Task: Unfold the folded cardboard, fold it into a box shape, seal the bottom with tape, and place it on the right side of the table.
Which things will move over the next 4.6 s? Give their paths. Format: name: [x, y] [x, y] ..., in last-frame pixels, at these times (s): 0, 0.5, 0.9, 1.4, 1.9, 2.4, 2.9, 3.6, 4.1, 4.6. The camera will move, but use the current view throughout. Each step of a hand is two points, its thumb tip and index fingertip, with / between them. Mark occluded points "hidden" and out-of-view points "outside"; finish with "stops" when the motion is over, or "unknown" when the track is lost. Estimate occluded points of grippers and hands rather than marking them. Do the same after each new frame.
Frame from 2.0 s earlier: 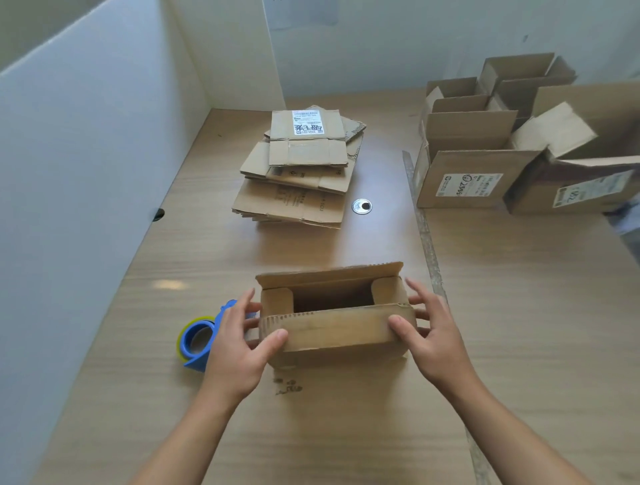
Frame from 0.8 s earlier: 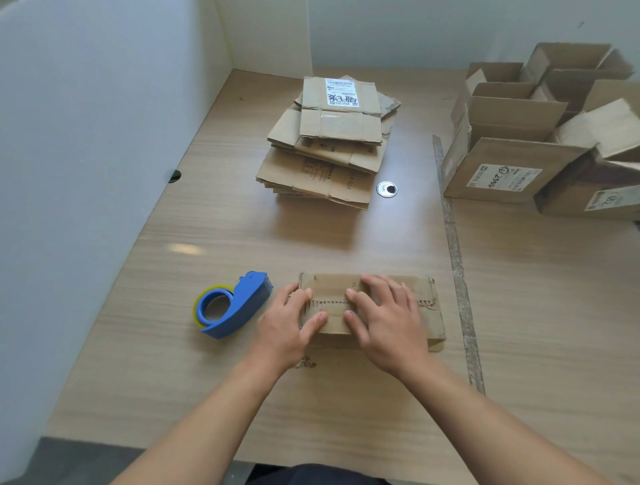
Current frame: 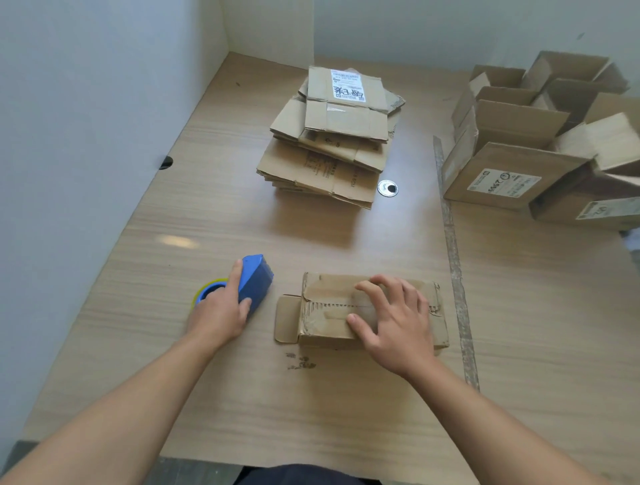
long brown cardboard box: [366, 311] [391, 312] [401, 320] [402, 321] [402, 321] [405, 318] [405, 325] stops
blue tape dispenser: [236, 289] [349, 286] [388, 298] [375, 296] [371, 295] [392, 301] [387, 310] [413, 310] [420, 306] [418, 304]
left hand: [245, 294]/[234, 255] [328, 311]/[355, 265] [357, 316]/[382, 280] [341, 318]/[373, 289] [316, 298]/[375, 300] [357, 323]/[386, 292] [358, 305]/[386, 270] [400, 298]/[414, 285] [409, 295]/[413, 290] [410, 293]/[411, 288]
right hand: [353, 315]/[356, 288] [392, 293]/[387, 262] [391, 296]/[384, 282] [396, 295]/[395, 295] [394, 311]/[379, 297] [404, 297]/[397, 297] [432, 288]/[443, 294] [467, 323]/[468, 324] [437, 348]/[446, 355] [446, 307]/[438, 307]

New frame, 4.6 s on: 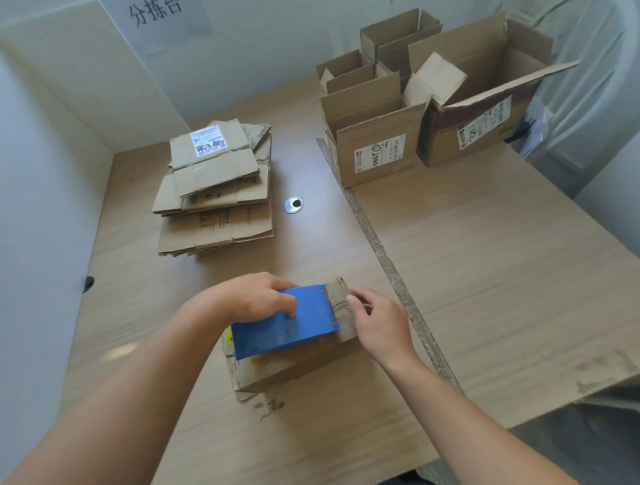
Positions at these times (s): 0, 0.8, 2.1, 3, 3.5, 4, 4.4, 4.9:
long brown cardboard box: [298, 341] [289, 338] [251, 343] [221, 344] [218, 347] [203, 362] [220, 352] [250, 337]
blue tape dispenser: [282, 321] [189, 357] [185, 387] [195, 388] [206, 382] [209, 387] [169, 368] [178, 377]
left hand: [293, 308]/[309, 297] [204, 342]/[215, 340] [179, 380]/[203, 368] [187, 379]/[209, 367] [202, 366]/[205, 367] [205, 367]/[212, 355] [179, 366]/[165, 336] [222, 337]/[200, 322]
right hand: [352, 296]/[350, 298] [338, 289]/[341, 272] [283, 322]/[288, 303] [246, 347]/[245, 313] [250, 347]/[248, 313] [244, 349]/[243, 314] [240, 347]/[246, 312] [305, 298]/[293, 272]

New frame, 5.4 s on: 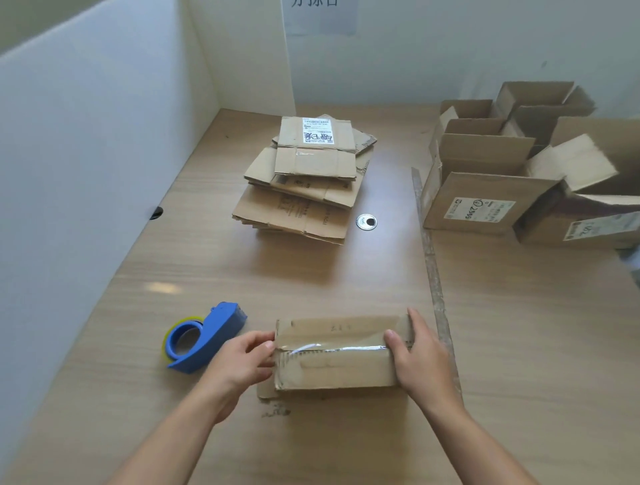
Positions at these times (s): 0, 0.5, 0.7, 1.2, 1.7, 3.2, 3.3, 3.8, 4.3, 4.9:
long brown cardboard box: [343, 353] [343, 355] [341, 357] [341, 357] [342, 348] [340, 330] [341, 330] [348, 332] [357, 322] [362, 337]
left hand: [270, 346]/[282, 340] [272, 357]/[276, 356] [267, 360]/[274, 356] [267, 358]/[268, 361] [265, 335]/[274, 346] [290, 311]/[278, 335] [285, 312]/[273, 338] [268, 309]/[292, 315] [290, 288]/[297, 281] [282, 324]/[273, 305]
right hand: [390, 331]/[410, 306] [390, 333]/[409, 309] [388, 335]/[407, 311] [387, 336]/[406, 311] [372, 331]/[406, 314] [389, 322]/[405, 302] [390, 322]/[405, 301] [426, 308]/[410, 304] [431, 337]/[424, 305] [433, 337]/[446, 305]

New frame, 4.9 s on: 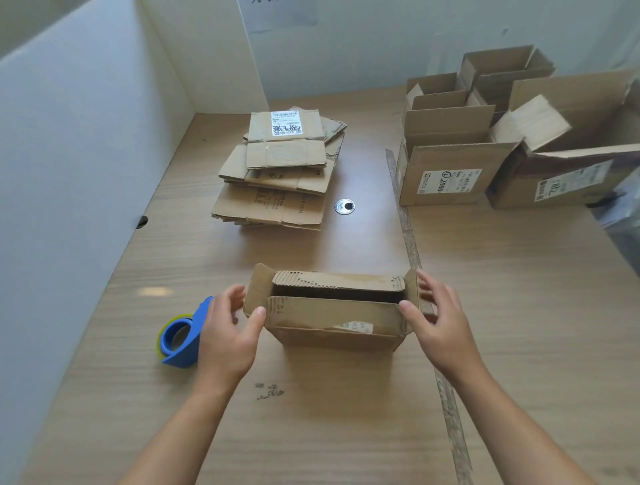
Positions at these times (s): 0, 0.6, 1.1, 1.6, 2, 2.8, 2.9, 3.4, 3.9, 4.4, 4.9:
long brown cardboard box: [336, 310] [337, 311] [339, 314] [337, 310] [343, 307] [444, 303] [472, 296] [577, 244] [592, 213] [598, 204] [593, 206]
left hand: [260, 306]/[249, 289] [287, 326]/[288, 319] [312, 356]/[316, 330] [303, 343]/[307, 317] [248, 340]/[257, 326] [327, 328]/[338, 303] [365, 314]/[367, 292] [504, 243]/[494, 230] [539, 224]/[526, 214] [531, 229]/[521, 218] [436, 215]/[430, 203]
right hand: [402, 302]/[413, 271] [377, 280]/[370, 270] [386, 246]/[383, 251] [349, 284]/[345, 268] [308, 358]/[313, 329] [417, 347]/[417, 316] [452, 338]/[451, 308] [595, 274]/[583, 248] [623, 237]/[610, 214] outside/[620, 205] [493, 210]/[492, 207]

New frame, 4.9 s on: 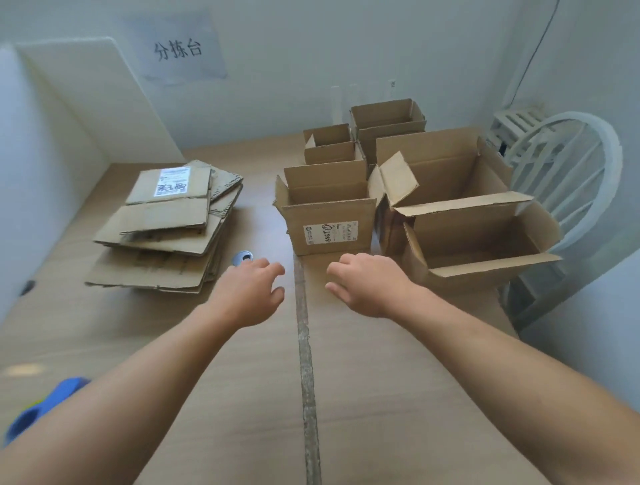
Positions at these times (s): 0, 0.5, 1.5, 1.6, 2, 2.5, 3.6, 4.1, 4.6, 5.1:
small brown cardboard box: [168, 199] [168, 199] [116, 222] [121, 247] [123, 389] [106, 461] [108, 459] [131, 444] [95, 471] [90, 468]
left hand: [282, 282]/[284, 268] [136, 250]/[141, 237] [45, 238]/[65, 225] [40, 271]/[59, 258] [89, 414]/[89, 376] [70, 481]/[77, 443] [81, 465]/[93, 432] [105, 443]/[112, 416] [75, 459]/[78, 435] [72, 469]/[75, 451]
right hand: [326, 279]/[334, 272] [176, 258]/[191, 254] [161, 235]/[201, 209] [148, 246]/[191, 216] [141, 412]/[181, 343] [151, 477]/[142, 428] [145, 456]/[136, 440] [166, 441]/[166, 421] [128, 471]/[131, 450] outside/[104, 455]

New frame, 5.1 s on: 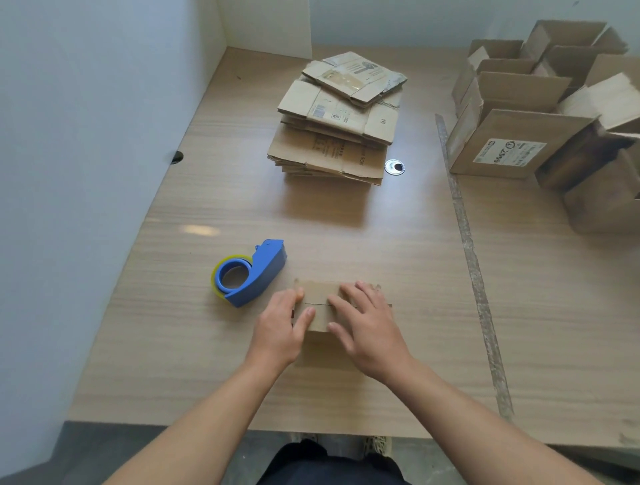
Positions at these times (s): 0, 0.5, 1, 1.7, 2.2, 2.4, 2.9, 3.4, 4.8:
blue tape dispenser: [249, 273] [254, 268] [253, 265] [287, 289] [302, 294] [301, 297] [304, 300] [306, 297] [310, 295]
small brown cardboard box: [335, 308] [329, 309] [330, 310] [331, 316] [337, 323] [338, 318] stops
left hand: [310, 308]/[303, 296] [261, 275]/[255, 246] [267, 273]/[265, 240] [282, 308]/[308, 289] [290, 318]/[320, 305] [291, 319]/[323, 308] [283, 314]/[328, 304] [284, 315]/[327, 302] [285, 323]/[331, 294]
right hand: [332, 321]/[334, 302] [329, 321]/[331, 306] [334, 316]/[328, 303] [346, 303]/[342, 282] [343, 299]/[328, 268] [343, 296]/[324, 274] [333, 274]/[327, 282] [329, 284]/[335, 292] [329, 280]/[330, 241]

